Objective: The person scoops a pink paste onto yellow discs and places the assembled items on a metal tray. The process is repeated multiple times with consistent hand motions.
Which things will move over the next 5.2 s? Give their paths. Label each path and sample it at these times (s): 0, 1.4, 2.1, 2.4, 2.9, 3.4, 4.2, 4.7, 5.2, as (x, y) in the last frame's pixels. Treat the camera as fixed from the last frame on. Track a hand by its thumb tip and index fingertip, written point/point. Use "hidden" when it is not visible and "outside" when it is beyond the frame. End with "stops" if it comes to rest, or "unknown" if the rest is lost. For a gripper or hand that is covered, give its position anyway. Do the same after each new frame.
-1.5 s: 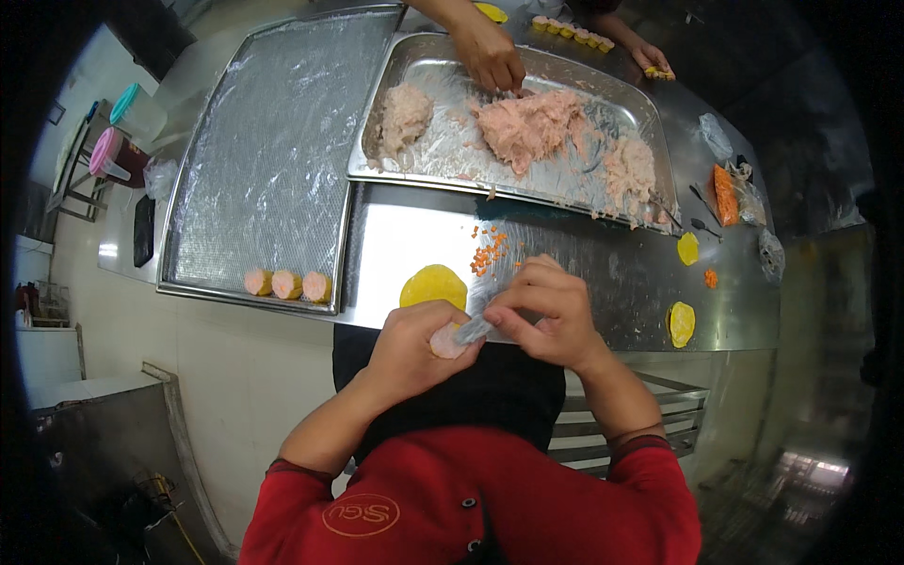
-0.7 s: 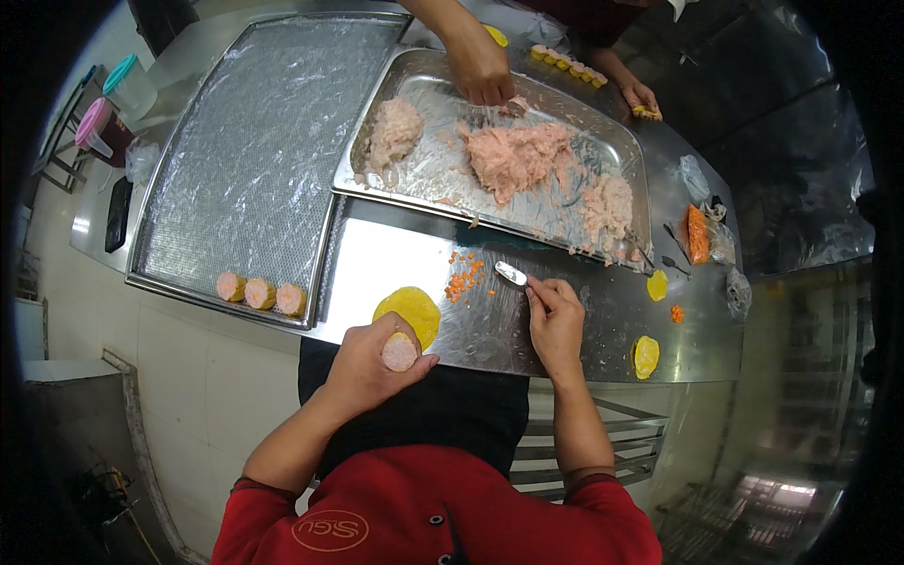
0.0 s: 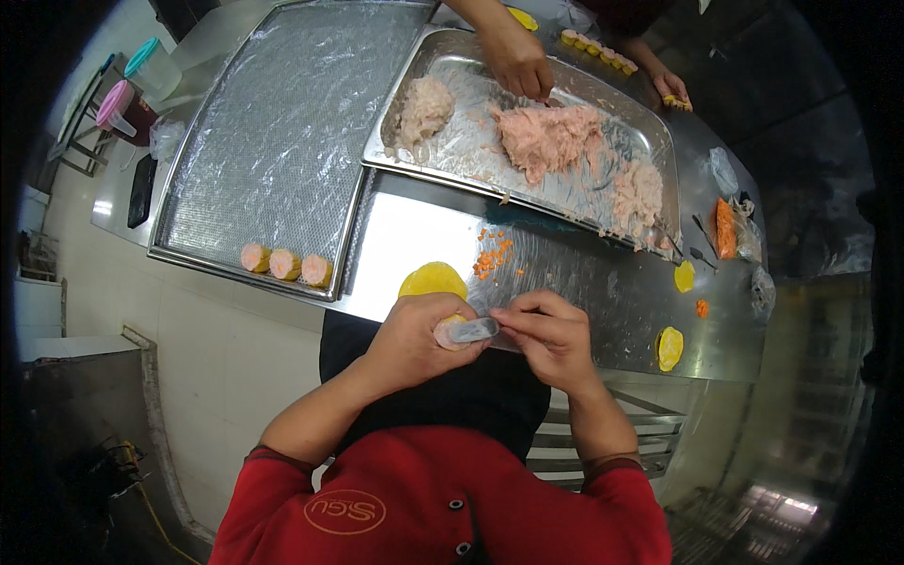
small metal spatula: (476, 329) (560, 284) (559, 280) (559, 279) (565, 280) (572, 276) (573, 272) (576, 262) (565, 265)
yellow dumpling with pink filling: (452, 333) (294, 211) (289, 212) (294, 213) (293, 211) (236, 245) (245, 249) (230, 250) (230, 250)
left hand: (484, 346)/(470, 326) (300, 240)/(307, 205) (292, 226)/(293, 201) (293, 232)/(299, 203) (290, 228)/(297, 201) (239, 258)/(237, 236) (245, 257)/(247, 234) (329, 326)/(325, 292) (446, 318)/(442, 299)
right hand: (508, 330)/(493, 310) (573, 300)/(575, 282) (571, 298)/(574, 282) (573, 298)/(575, 281) (575, 299)/(578, 281) (581, 297)/(582, 279) (582, 293)/(585, 276) (586, 286)/(588, 270) (576, 289)/(580, 273)

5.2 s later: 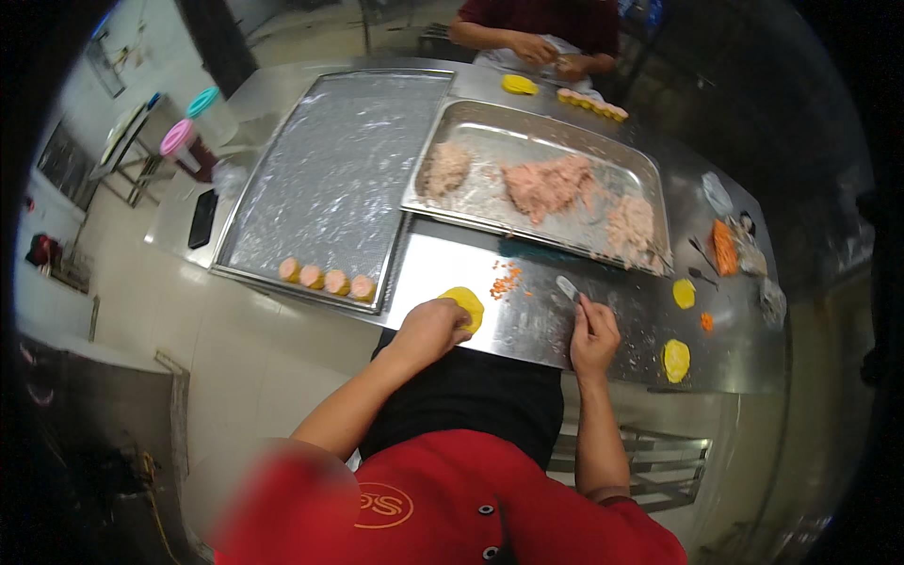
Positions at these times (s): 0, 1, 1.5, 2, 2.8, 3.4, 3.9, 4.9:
small metal spatula: (569, 290) (556, 194) (558, 233) (564, 221) (553, 245) (509, 266) (517, 295) (508, 305)
yellow dumpling wrapper with pink filling: (460, 309) (457, 292) (454, 304) (457, 311) (462, 312) (500, 268) (503, 290) (463, 313)
left hand: (469, 338)/(465, 323) (435, 278)/(436, 272) (440, 293)/(445, 287) (447, 299)/(458, 292) (448, 300)/(466, 295) (469, 255)/(501, 245) (490, 318)/(491, 265) (485, 321)/(475, 298)
right hand: (581, 310)/(583, 296) (580, 209)/(570, 195) (576, 237)/(564, 230) (577, 231)/(570, 221) (567, 245)/(561, 242) (540, 298)/(527, 267) (539, 316)/(528, 291) (550, 323)/(532, 298)

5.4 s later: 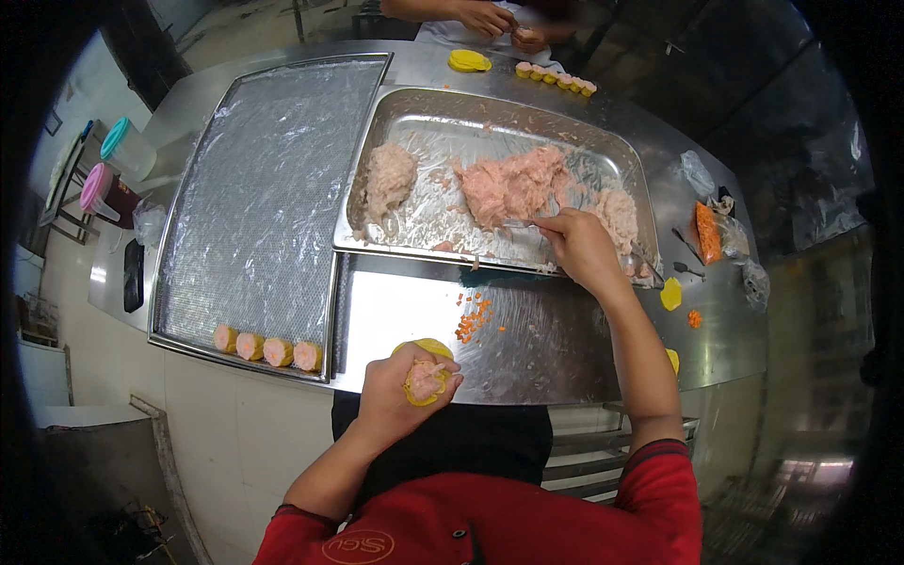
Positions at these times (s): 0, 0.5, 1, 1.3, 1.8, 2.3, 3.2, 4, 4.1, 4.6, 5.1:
small metal spatula: (521, 223) (532, 227) (516, 239) (466, 344) (495, 365) (451, 389) (462, 368) (475, 386) (477, 394) (442, 400) (475, 372)
yellow dumpling wrapper with pink filling: (425, 381) (428, 369) (414, 368) (430, 363) (438, 373) (429, 397) (433, 388) (440, 396) (435, 396) (435, 405) (435, 382)
left hand: (460, 381)/(442, 362) (453, 379)/(436, 357) (450, 370)/(434, 362) (468, 368)/(453, 356) (462, 387)/(451, 366) (457, 401)/(446, 391) (460, 390)/(450, 370) (466, 397)/(457, 381) (467, 400)/(460, 384) (461, 402)/(448, 394) (462, 397)/(453, 376)
right hand: (549, 231)/(542, 220) (556, 233)/(547, 223) (538, 242)/(532, 244) (512, 336)/(488, 323) (509, 365)/(498, 355) (470, 383)/(469, 375) (479, 363)/(484, 364) (485, 377)/(489, 372) (484, 384)/(489, 378) (465, 383)/(471, 376) (486, 368)/(488, 365)

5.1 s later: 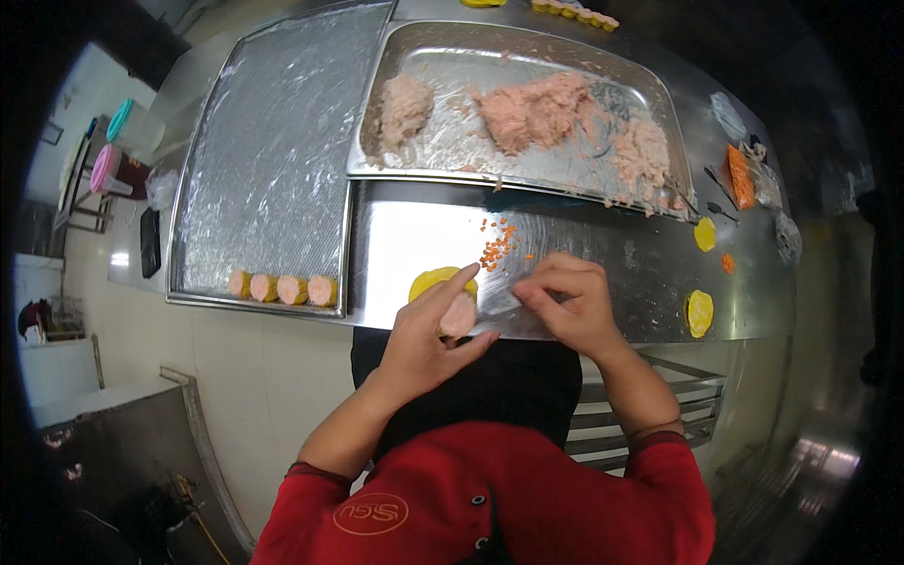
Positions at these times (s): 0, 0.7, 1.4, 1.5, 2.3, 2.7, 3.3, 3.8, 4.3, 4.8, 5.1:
small metal spatula: (500, 302) (468, 331) (497, 301) (510, 310) (488, 317) (512, 314) (473, 331) (539, 196) (428, 121) (444, 150) (441, 207)
yellow dumpling wrapper with pink filling: (458, 314) (458, 338) (458, 317) (470, 322) (456, 334) (469, 320) (465, 338) (436, 323) (440, 319) (434, 312) (425, 293)
left hand: (486, 329)/(476, 306) (484, 335)/(473, 326) (486, 331)/(481, 297) (487, 334)/(487, 294) (487, 331)/(473, 322) (487, 335)/(485, 297) (492, 337)/(476, 325) (472, 328)/(455, 308) (470, 320)/(451, 312) (463, 311)/(444, 307) (462, 293)/(443, 281)
right hand: (512, 297)/(514, 294) (492, 314)/(498, 306) (512, 298)/(515, 295) (521, 301)/(525, 297) (501, 306)/(504, 298) (518, 305)/(522, 301) (491, 309)/(502, 304) (565, 214)/(561, 198) (462, 124)/(451, 120) (468, 144)/(463, 141) (482, 207)/(459, 199)

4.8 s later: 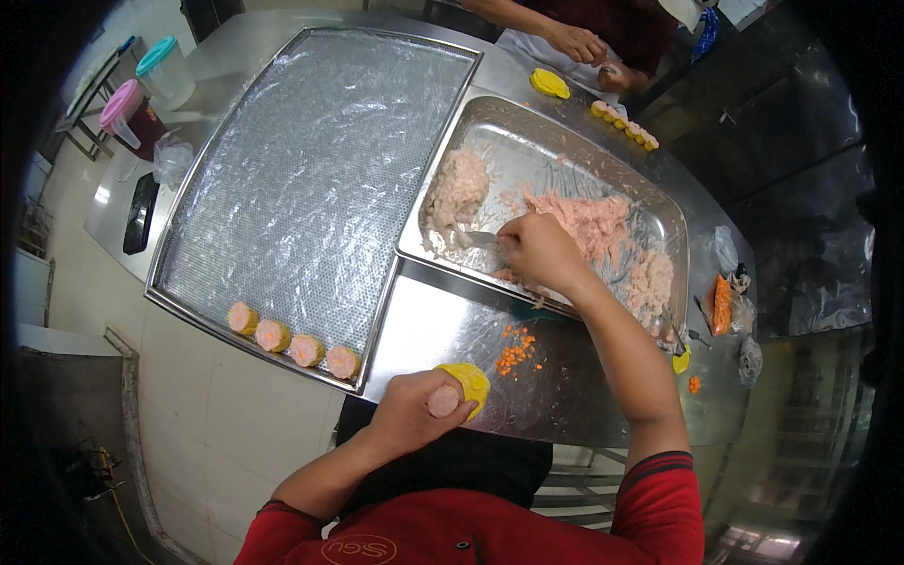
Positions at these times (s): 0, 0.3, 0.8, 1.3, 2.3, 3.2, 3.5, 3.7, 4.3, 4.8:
small metal spatula: (482, 239) (486, 314) (492, 414) (499, 424) (501, 439) (521, 428) (490, 441) (500, 425) (526, 390) (543, 338)
yellow dumpling wrapper with pink filling: (444, 401) (447, 388) (467, 419) (470, 428) (468, 442) (481, 426) (475, 439) (465, 433) (454, 410) (440, 412)
left hand: (471, 405)/(456, 399) (483, 396)/(467, 380) (496, 427)/(486, 410) (499, 435)/(488, 424) (498, 447)/(489, 438) (497, 443)/(508, 408) (491, 444)/(494, 432) (489, 439)/(485, 427) (477, 421)/(474, 399) (468, 421)/(458, 403)
right hand: (507, 242)/(501, 235) (525, 325)/(505, 311) (534, 411)/(513, 400) (535, 417)/(517, 410) (513, 429)/(521, 420) (534, 420)/(541, 415) (511, 432)/(523, 422) (508, 420)/(523, 412) (538, 390)/(541, 384) (559, 353)/(560, 341)

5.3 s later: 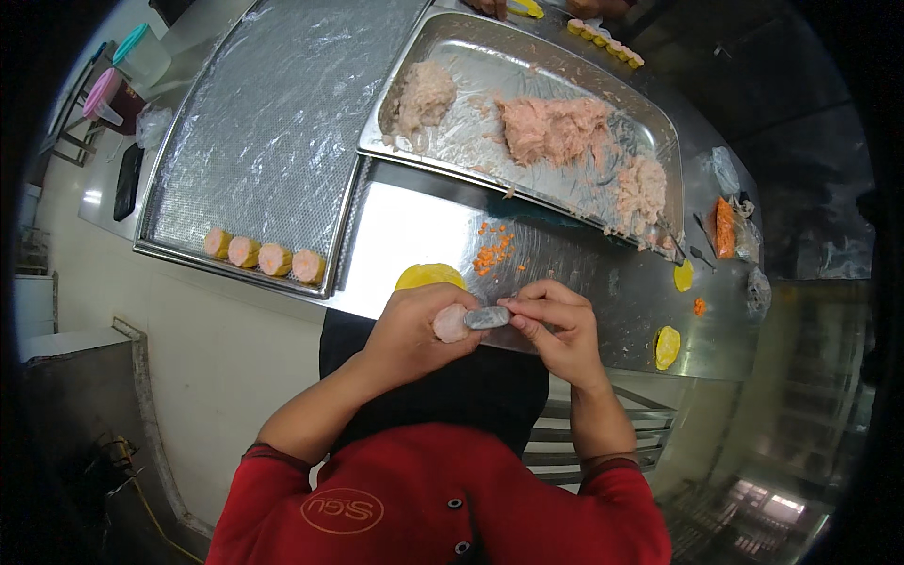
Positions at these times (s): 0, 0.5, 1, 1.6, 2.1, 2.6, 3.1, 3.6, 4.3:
small metal spatula: (489, 318) (467, 333) (508, 312) (484, 327) (482, 307) (552, 284) (548, 285) (549, 285) (559, 280)
yellow dumpling wrapper with pink filling: (452, 323) (451, 338) (452, 326) (447, 336) (435, 324) (287, 203) stops
left hand: (483, 333)/(469, 319) (478, 344)/(468, 328) (480, 342)/(476, 312) (478, 339)/(465, 329) (463, 331)/(462, 308) (303, 230)/(308, 188) (292, 228)/(297, 188) (286, 211)/(283, 191) (283, 215)/(289, 184)
right hand: (511, 323)/(502, 304) (508, 329)/(490, 314) (527, 316)/(521, 299) (491, 322)/(511, 308) (496, 301)/(511, 302) (562, 283)/(569, 294) (560, 284)/(567, 296) (561, 284)/(566, 295) (568, 281)/(572, 295)

